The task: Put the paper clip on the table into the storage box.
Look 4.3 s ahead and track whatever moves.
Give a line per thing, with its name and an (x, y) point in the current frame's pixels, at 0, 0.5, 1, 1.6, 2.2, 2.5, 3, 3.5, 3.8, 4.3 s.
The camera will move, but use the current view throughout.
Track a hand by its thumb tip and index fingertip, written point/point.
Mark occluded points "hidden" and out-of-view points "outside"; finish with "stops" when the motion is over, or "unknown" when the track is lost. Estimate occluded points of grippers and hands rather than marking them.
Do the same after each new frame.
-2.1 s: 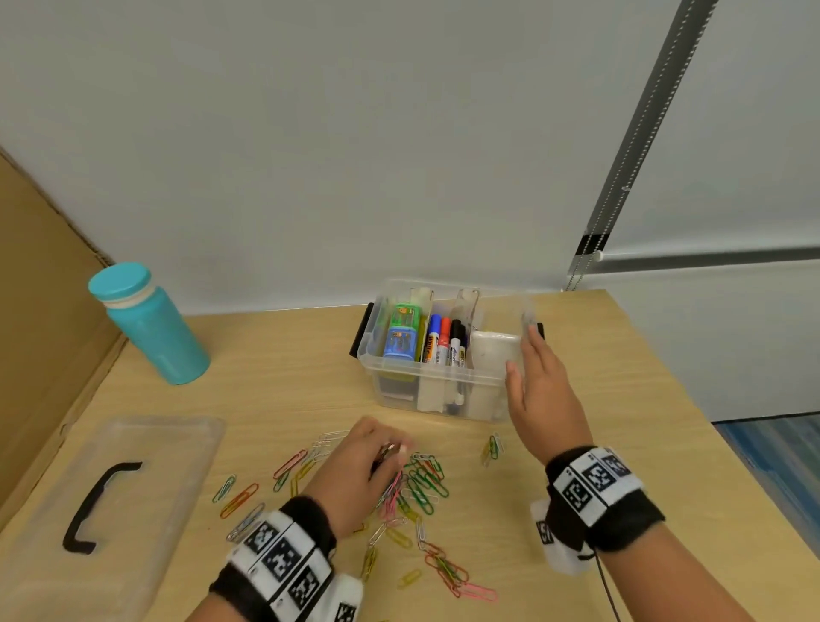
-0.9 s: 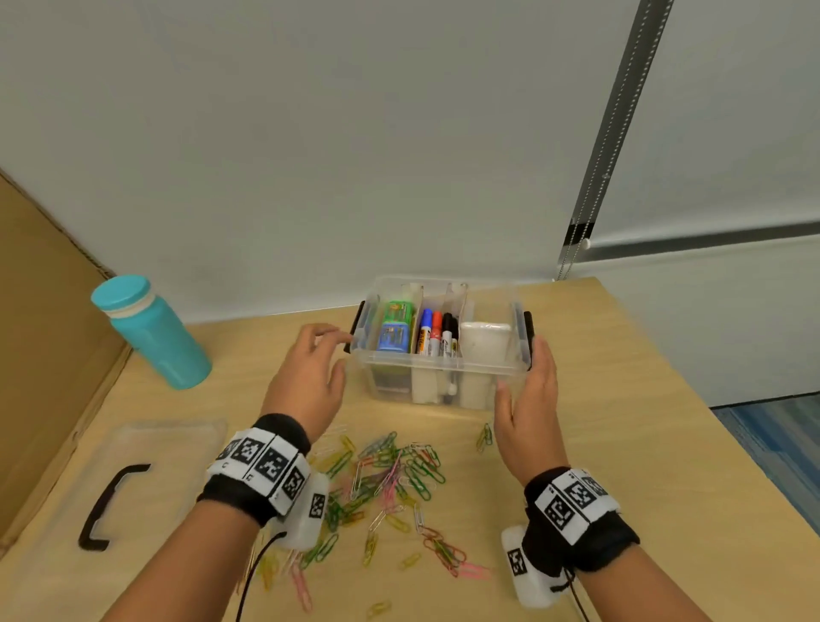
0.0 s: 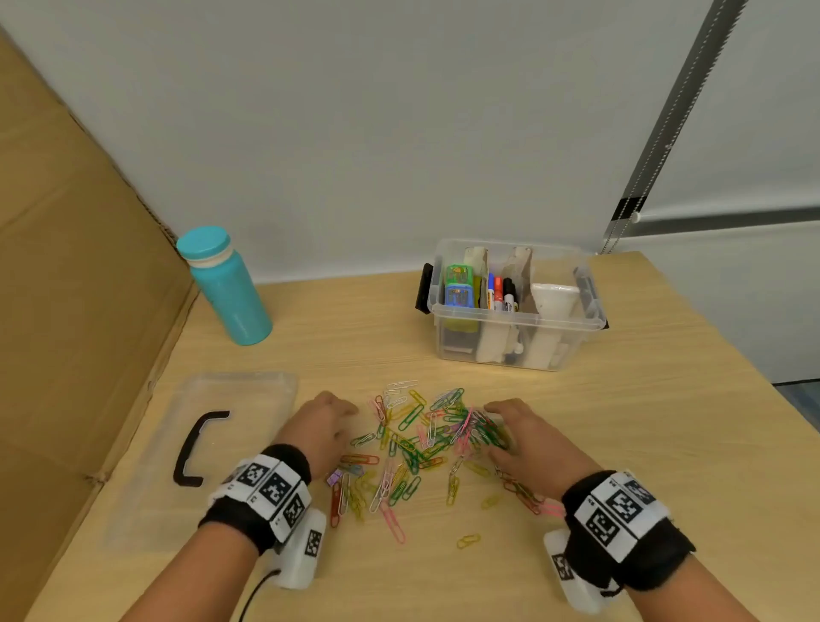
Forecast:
small purple binder clip: (334, 478) (334, 478) (363, 475) (539, 271) hidden hidden hidden hidden hidden hidden
bunch of colored paper clips: (455, 433) (450, 431) (434, 430) (456, 431) (456, 431) (456, 431) (456, 431) (449, 430) (455, 434) (457, 440)
bunch of colored paper clips: (397, 459) (397, 459) (397, 459) (397, 459) (397, 459) (397, 459) (397, 459) (397, 459) (419, 443) (422, 450)
left hand: (344, 425)/(358, 405) (337, 482)/(333, 478) (365, 476)/(361, 475) (422, 395)/(437, 372) (341, 533)/(336, 499) (390, 506)/(386, 482) (422, 530)/(413, 516) (377, 458)/(368, 438) (391, 409)/(402, 395) (440, 456)/(422, 405)
right hand: (480, 446)/(479, 402) (495, 496)/(498, 454) (452, 462)/(445, 451) (535, 278)/(531, 271) (497, 455)/(517, 427) (500, 527)/(505, 483) (465, 549)/(490, 529) (473, 438)/(466, 394) (487, 415)/(458, 385) (474, 454)/(457, 408)

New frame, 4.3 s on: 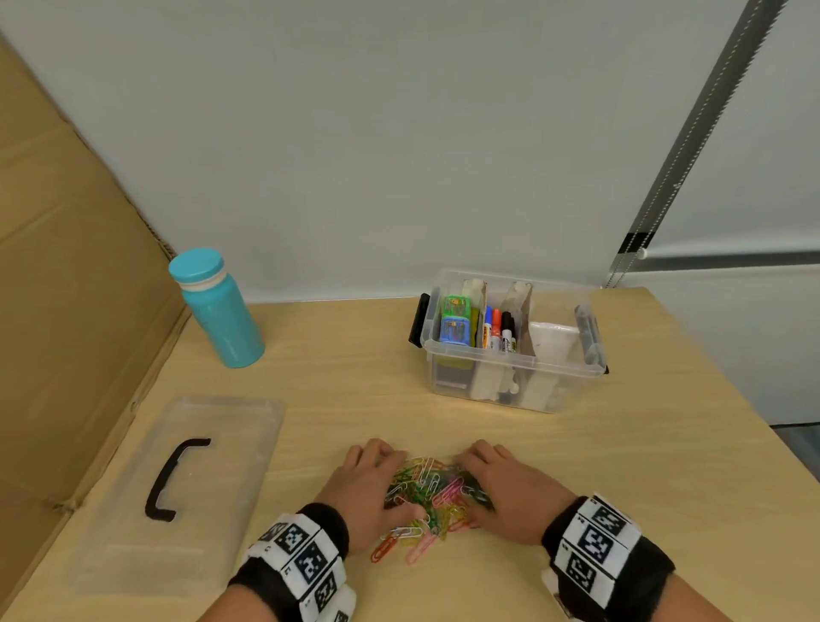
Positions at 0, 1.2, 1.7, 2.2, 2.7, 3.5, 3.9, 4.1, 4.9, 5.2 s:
bunch of colored paper clips: (442, 489) (541, 417) (569, 326) hidden hidden hidden hidden hidden hidden hidden
bunch of colored paper clips: (410, 487) (454, 460) (455, 461) (444, 462) (642, 374) hidden hidden hidden hidden hidden
bunch of pink and mixed paper clips: hidden (457, 479) (457, 479) (457, 479) (457, 479) (457, 479) (457, 479) (461, 475) (472, 467) (497, 438)
bunch of pink and green paper clips: hidden (421, 484) (421, 484) (421, 484) (421, 484) (421, 484) (421, 484) (416, 473) (413, 472) (412, 451)
left hand: (424, 503)/(409, 444) (412, 455)/(417, 439) (413, 457)/(418, 442) (407, 462)/(414, 446) (490, 414)/(497, 398) (568, 341)/(567, 338) (457, 393)/(470, 391) (453, 508)/(439, 445) (429, 469)/(435, 462) (429, 452)/(433, 440)
right hand: (461, 503)/(446, 449) (522, 421)/(501, 404) (564, 330)/(554, 317) (542, 344)/(538, 339) (585, 364)/(588, 328) (594, 363)/(589, 329) (563, 381)/(581, 337) (498, 513)/(493, 434) (479, 467)/(468, 463) (500, 447)/(491, 440)

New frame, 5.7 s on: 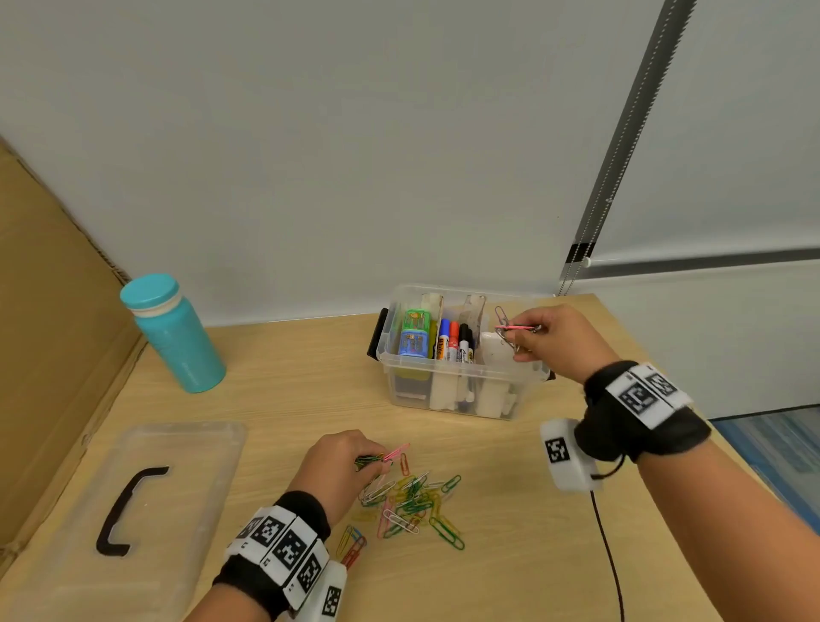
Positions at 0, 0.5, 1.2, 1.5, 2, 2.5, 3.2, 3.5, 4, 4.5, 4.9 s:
bunch of pink and green paper clips: (381, 458) (376, 463) (509, 344) hidden hidden hidden hidden hidden hidden hidden hidden
bunch of green paper clips: (420, 501) (420, 501) (420, 501) (420, 501) (420, 501) (414, 499) (434, 482) (467, 431) (507, 328) hidden hidden
bunch of white and yellow paper clips: (397, 517) (397, 517) (397, 517) (397, 517) (397, 517) (384, 512) (403, 494) (395, 478) (390, 459) (412, 425) (514, 344)
left hand: (392, 461)/(397, 447) (389, 465)/(394, 452) (518, 341)/(511, 344) (517, 352)/(516, 352) (399, 439)/(404, 433) (367, 570)/(364, 495) (398, 492)/(393, 484) (390, 481)/(393, 479) (384, 468)/(391, 467) (408, 437)/(414, 434) (495, 339)/(494, 336)
right hand: (506, 334)/(501, 331) (498, 345)/(488, 347) (541, 372)/(531, 348) (542, 372)/(531, 349) (525, 391)/(524, 356) (413, 538)/(397, 471) (431, 481)/(423, 473) (460, 441)/(451, 433) (507, 334)/(504, 327) (525, 343)/(520, 329) (513, 384)/(533, 341)

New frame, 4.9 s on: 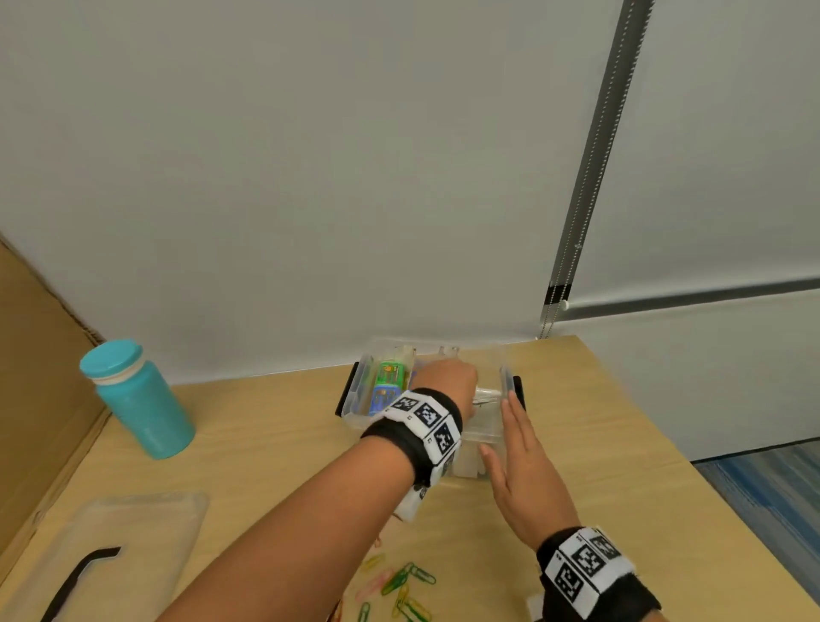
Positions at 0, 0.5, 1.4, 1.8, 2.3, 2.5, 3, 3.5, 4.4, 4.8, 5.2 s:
bunch of green and yellow paper clips: (413, 608) (413, 608) (399, 589) (425, 570) (401, 585) (397, 588) (416, 573) hidden hidden hidden (450, 566)
bunch of red and mixed paper clips: outside outside (333, 597) hidden hidden hidden hidden (292, 527) (369, 567) (345, 545) (320, 522)
left hand: (463, 395)/(464, 391) (456, 418)/(457, 394) (341, 599)/(345, 581) (319, 563)/(330, 568) (358, 568)/(353, 562) (353, 577)/(355, 569) (356, 561)/(345, 574) (312, 506)/(305, 513) (383, 564)/(373, 555) (382, 552)/(371, 542) (323, 513)/(330, 517)
right hand: (483, 444)/(503, 396) (468, 469)/(490, 409) (406, 595)/(399, 596) (428, 565)/(413, 561) (405, 584)/(408, 583) (406, 581)/(415, 572) (420, 533)/(403, 568) (392, 570)/(397, 554) (390, 598)/(403, 563) (403, 562)/(410, 570) (426, 524)/(432, 554)

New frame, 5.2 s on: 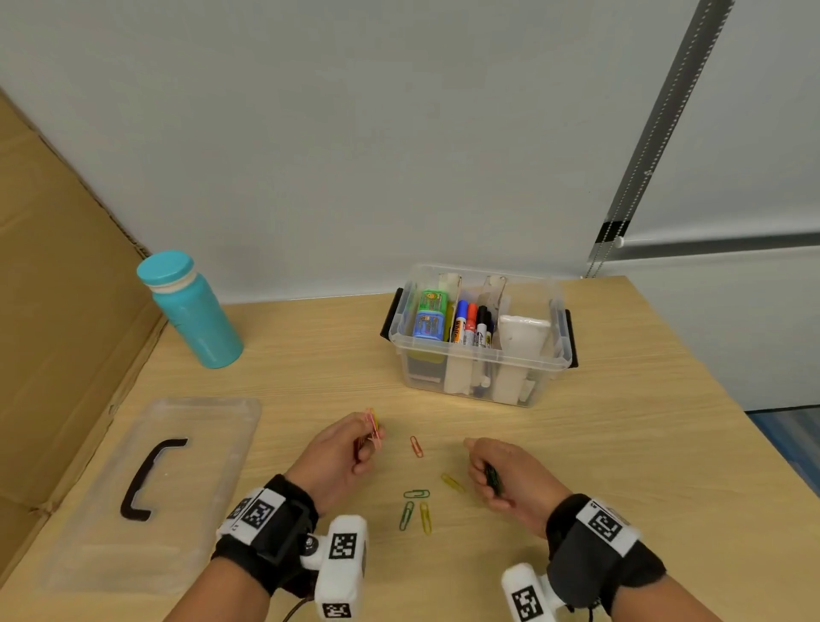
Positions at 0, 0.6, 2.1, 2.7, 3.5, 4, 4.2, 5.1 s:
bunch of green and yellow paper clips: (492, 478) hidden (472, 468) (474, 477) (477, 490) (528, 481) hidden hidden
bunch of red and mixed paper clips: (373, 428) hidden (330, 460) hidden hidden hidden hidden hidden
green paper clip: (416, 494) (416, 494) (416, 494) (416, 494) (416, 494) (417, 482) (404, 465) (392, 444)
left hand: (371, 424)/(378, 427) (344, 404)/(345, 425) (339, 434)/(356, 426) (411, 499)/(404, 493) (385, 462)/(391, 474) (410, 481)/(407, 474) (400, 465)/(395, 464) (385, 449)/(386, 455)
right hand: (469, 441)/(475, 467) (458, 477)/(455, 462) (460, 438)/(459, 459) (432, 502)/(440, 494) (467, 464)/(463, 487) (510, 445)/(517, 474) (526, 393)/(543, 432) (529, 327)/(521, 318)

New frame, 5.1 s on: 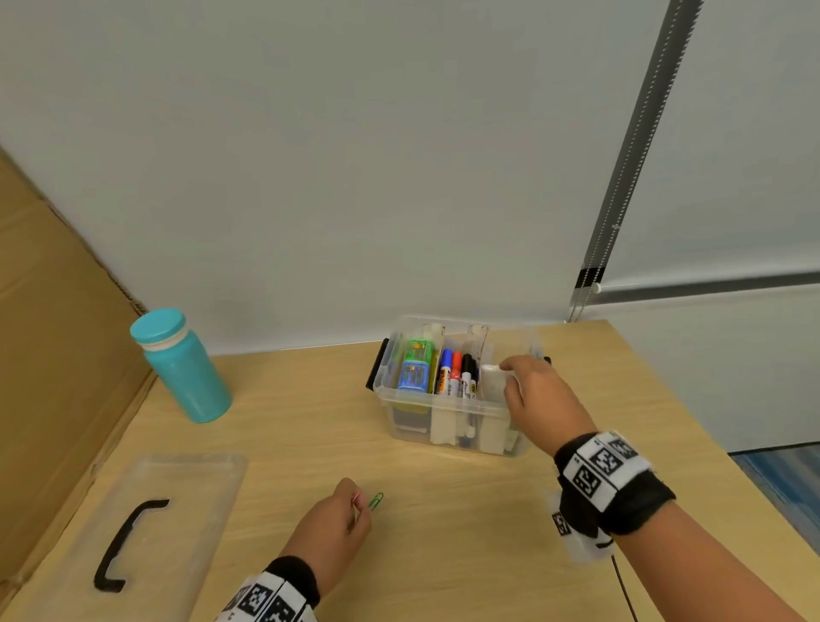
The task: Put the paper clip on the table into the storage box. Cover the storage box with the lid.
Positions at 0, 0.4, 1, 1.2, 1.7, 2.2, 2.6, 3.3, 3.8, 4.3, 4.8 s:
clear plastic lid with black handle: (133, 545) (133, 545) (133, 545) (133, 545) (133, 545) (154, 544) (200, 519) (321, 394) (457, 343) (444, 379) (446, 372)
green paper clip: (375, 501) (476, 401) hidden hidden hidden hidden hidden hidden hidden hidden hidden
left hand: (369, 506)/(369, 512) (468, 407)/(463, 404) (509, 393)/(499, 391) (513, 382)/(514, 379) (245, 454)/(231, 420) (147, 513)/(107, 497) (158, 462)/(160, 475) (282, 389)/(265, 364) (398, 338)/(389, 319) (395, 377)/(379, 363) (402, 371)/(373, 354)
right hand: (508, 377)/(501, 367) (526, 388)/(532, 354) (532, 390)/(529, 358) (530, 389)/(530, 358) (447, 439)/(432, 402) (225, 529)/(240, 484) (239, 476)/(267, 428) (396, 345)/(417, 360) (534, 334)/(533, 341) (520, 358)/(523, 338) (498, 355)/(521, 333)

